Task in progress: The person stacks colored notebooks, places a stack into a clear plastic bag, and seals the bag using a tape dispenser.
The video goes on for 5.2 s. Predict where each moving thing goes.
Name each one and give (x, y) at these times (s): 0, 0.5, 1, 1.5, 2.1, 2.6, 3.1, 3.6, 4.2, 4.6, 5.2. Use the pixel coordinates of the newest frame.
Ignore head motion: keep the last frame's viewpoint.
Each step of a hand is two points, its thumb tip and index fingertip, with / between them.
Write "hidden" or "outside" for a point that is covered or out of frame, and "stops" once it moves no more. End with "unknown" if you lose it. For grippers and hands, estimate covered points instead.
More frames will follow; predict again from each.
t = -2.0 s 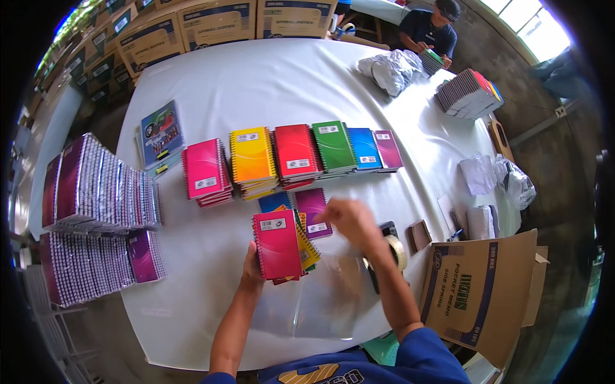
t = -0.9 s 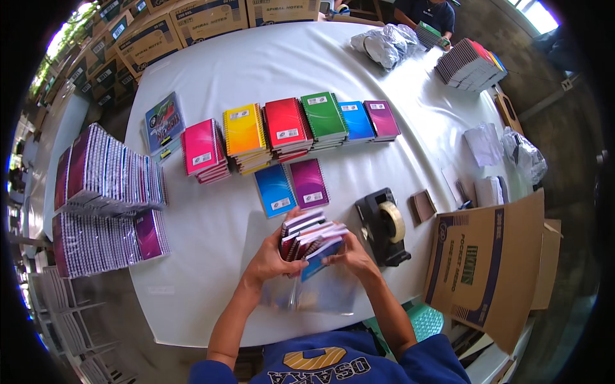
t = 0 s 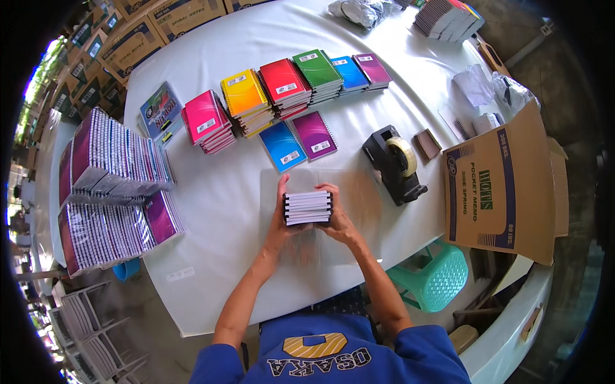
stack of colored spiral notebooks: (307, 208) (312, 208) (310, 206) (312, 211) (321, 217) (315, 222) (315, 222) (311, 224) stops
clear plastic wrapping sheet: (320, 219) (320, 219) (320, 219) (320, 219) (320, 219) (322, 218) (315, 224) (310, 225) (303, 226) (300, 225) (297, 229)
left hand: (313, 221)/(283, 174) (302, 227)/(292, 184) (298, 224)/(288, 186) (298, 226)/(291, 190) (310, 206)/(301, 191) (284, 215)/(284, 195) (278, 230)/(276, 211) (300, 215)/(284, 195) (306, 216)/(287, 196) (301, 217)/(282, 196) (273, 259)/(273, 245)
right hand: (308, 222)/(321, 187) (308, 228)/(325, 183) (317, 225)/(331, 180) (313, 228)/(325, 195) (325, 215)/(338, 204) (370, 224)/(385, 221) (370, 223)/(376, 221) (346, 234)/(345, 229) (321, 249)/(318, 244) (321, 239)/(313, 232) (324, 238)/(314, 232)

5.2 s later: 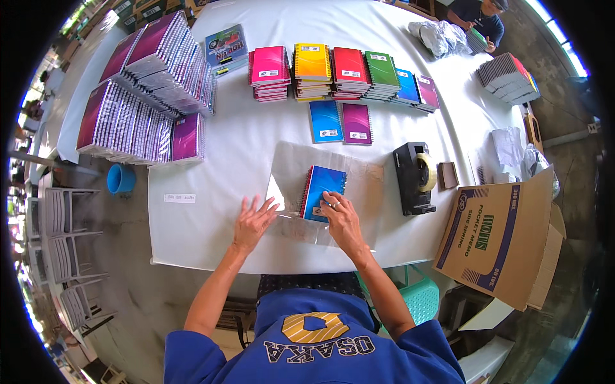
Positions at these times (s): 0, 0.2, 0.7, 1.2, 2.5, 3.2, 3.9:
clear plastic wrapping sheet: (309, 195) (311, 195) (320, 194) (323, 197) (321, 201) (319, 201) (327, 203)
left hand: (273, 217)/(279, 204) (276, 215)/(264, 196) (295, 240)/(313, 227) (315, 188)/(333, 191) (319, 192)/(364, 173) (315, 194)/(362, 164) (308, 192)/(353, 158)
right hand: (329, 215)/(323, 205) (328, 213)/(323, 205) (304, 200)/(312, 201) (316, 205)/(317, 201) (425, 204)/(425, 204) (375, 212)/(382, 215) (326, 212)/(347, 207)

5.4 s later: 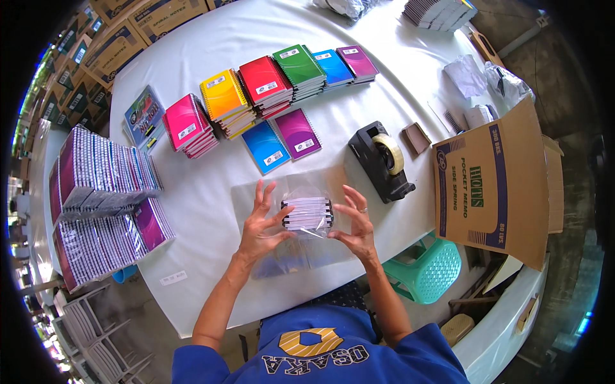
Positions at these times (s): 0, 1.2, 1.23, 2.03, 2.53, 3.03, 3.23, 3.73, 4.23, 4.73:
left hand: (293, 237)/(296, 212) (291, 238)/(291, 216) (292, 236)/(293, 215) (288, 235)/(297, 215) (297, 222)/(303, 206) (298, 212)/(308, 200) (293, 229)/(306, 202) (285, 233)/(306, 206) (287, 230)/(308, 205) (291, 223)/(309, 198)
right hand: (323, 238)/(329, 211) (331, 238)/(336, 215) (325, 239)/(328, 216) (322, 237)/(323, 217) (314, 223)/(318, 214) (315, 210)/(312, 200) (319, 212)/(308, 206) (406, 182)/(406, 181) (405, 203)/(408, 203) (315, 241)/(315, 248)

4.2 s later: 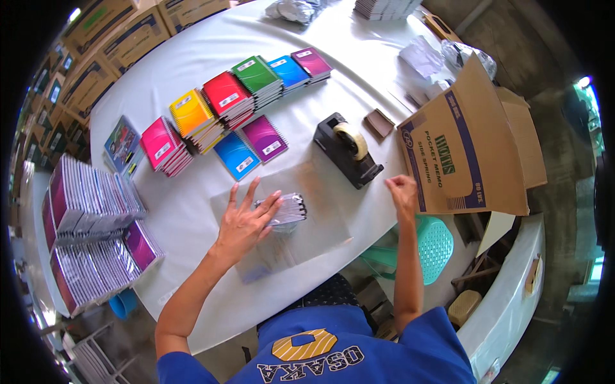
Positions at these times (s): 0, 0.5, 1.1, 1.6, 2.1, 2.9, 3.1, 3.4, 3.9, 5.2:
stack of colored spiral notebooks: (283, 210) (280, 205) (281, 210) (279, 209) (276, 209) (277, 206) (276, 203) (274, 200) (278, 209) (280, 211)
clear plastic wrapping sheet: (283, 212) (280, 208) (281, 212) (279, 211) (277, 210) (277, 207) (276, 204) (275, 201) (277, 206) (280, 212)
left hand: (264, 230)/(278, 201) (267, 222)/(278, 194) (269, 227)/(278, 198) (275, 235)/(276, 194) (271, 222)/(256, 193) (274, 224)/(273, 212) (272, 221)/(272, 209) (274, 210)/(255, 174) (271, 213)/(277, 202) (272, 233)/(282, 203)
right hand: (374, 184)/(376, 184) (292, 234)/(294, 242) (283, 224)/(284, 233) (285, 229)/(286, 235) (294, 222)/(301, 181) (289, 220)/(285, 183) (288, 214)/(284, 180) (288, 214)/(284, 180) (283, 204)/(279, 174) (289, 226)/(293, 236)

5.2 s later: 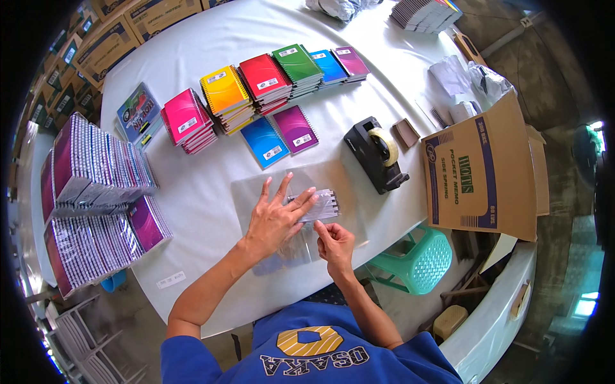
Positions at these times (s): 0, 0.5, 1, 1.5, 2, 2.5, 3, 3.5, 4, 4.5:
clear plastic wrapping sheet: (314, 207) (313, 209) (308, 208) (317, 204) (323, 200) (326, 197) (324, 197) (317, 202) (322, 198) (321, 197)
left hand: (298, 227)/(316, 198) (312, 205)/(311, 177) (274, 244)/(236, 211) (312, 209)/(274, 160) (294, 191)/(287, 162) (299, 193)/(294, 160) (300, 232)/(285, 209) (311, 224)/(278, 181) (310, 223)/(283, 184) (301, 226)/(314, 202)
right hand: (318, 222)/(319, 233) (314, 231)/(319, 235) (308, 215)/(289, 192) (347, 216)/(338, 188) (353, 195)/(347, 192) (352, 168)/(349, 155) (356, 198)/(344, 192) (348, 194)/(347, 160) (341, 172)/(344, 159) (365, 204)/(366, 189)

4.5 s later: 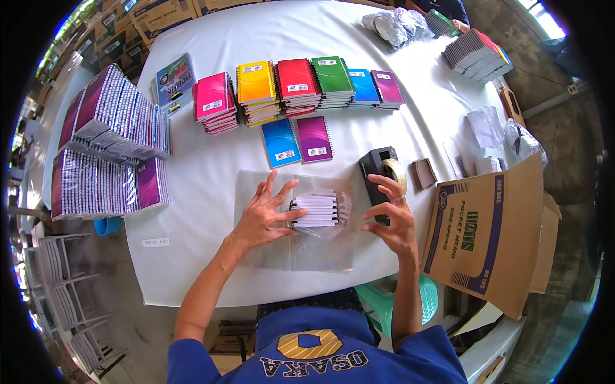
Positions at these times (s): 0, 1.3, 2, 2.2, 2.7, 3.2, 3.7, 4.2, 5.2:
stack of colored spiral notebooks: (314, 210) (311, 211) (314, 214) (314, 215) (312, 219) (313, 218) (315, 217) (317, 222) (151, 185)
clear plastic wrapping sheet: (317, 211) (311, 212) (314, 212) (314, 214) (312, 220) (313, 219) (314, 218) (317, 223) (152, 185)
left hand: (290, 233)/(308, 213) (299, 228)/(309, 212) (306, 216)/(318, 202) (299, 228)/(315, 202) (290, 232)/(315, 209) (290, 230)/(315, 208) (294, 231)/(317, 210) (316, 228)/(331, 207) (112, 205)/(120, 193)
right hand: (356, 231)/(361, 216) (319, 228)/(321, 217) (320, 216)/(316, 206) (321, 215)/(315, 207) (402, 210)/(406, 203) (408, 230)/(404, 233) (315, 230)/(311, 239) (332, 234)/(325, 241) (159, 194)/(170, 164)

